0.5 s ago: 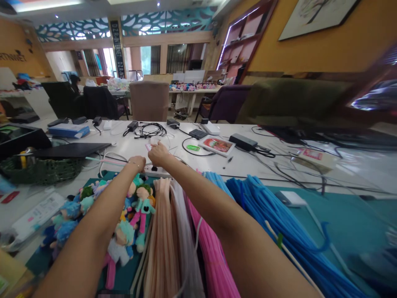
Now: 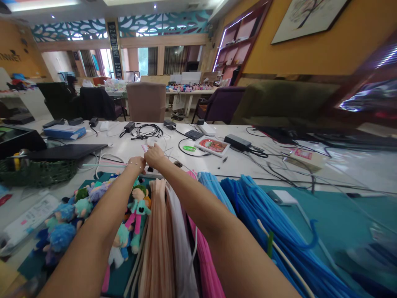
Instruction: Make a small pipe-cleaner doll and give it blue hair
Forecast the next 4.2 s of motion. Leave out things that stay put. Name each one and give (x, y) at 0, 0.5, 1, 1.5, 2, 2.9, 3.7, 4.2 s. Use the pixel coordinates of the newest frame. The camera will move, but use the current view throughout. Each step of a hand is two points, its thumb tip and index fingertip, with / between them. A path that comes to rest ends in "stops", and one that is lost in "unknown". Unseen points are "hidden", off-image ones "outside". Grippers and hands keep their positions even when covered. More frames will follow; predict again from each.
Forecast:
black power cord with plug: hidden hidden (149, 144) (152, 160) (201, 131) (172, 170) (181, 170) (218, 142)
left hand: (144, 174)/(144, 166) (144, 174)/(144, 165) (144, 174)/(143, 166) (145, 170)/(143, 165) (147, 145)/(148, 144) (177, 188)/(177, 196) (175, 170)/(177, 176) (170, 174)/(173, 177)

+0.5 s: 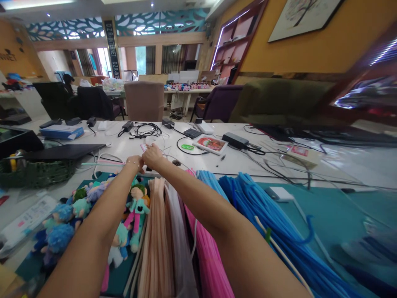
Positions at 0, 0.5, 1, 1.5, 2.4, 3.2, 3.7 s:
black power cord with plug: hidden (148, 143) (151, 159) (199, 129) (171, 169) (180, 169) (216, 140)
left hand: (143, 173)/(143, 164) (143, 173)/(142, 165) (144, 169)/(142, 165) (145, 144)/(147, 143) (177, 186)/(176, 194) (174, 168)/(176, 174) (169, 173)/(172, 175)

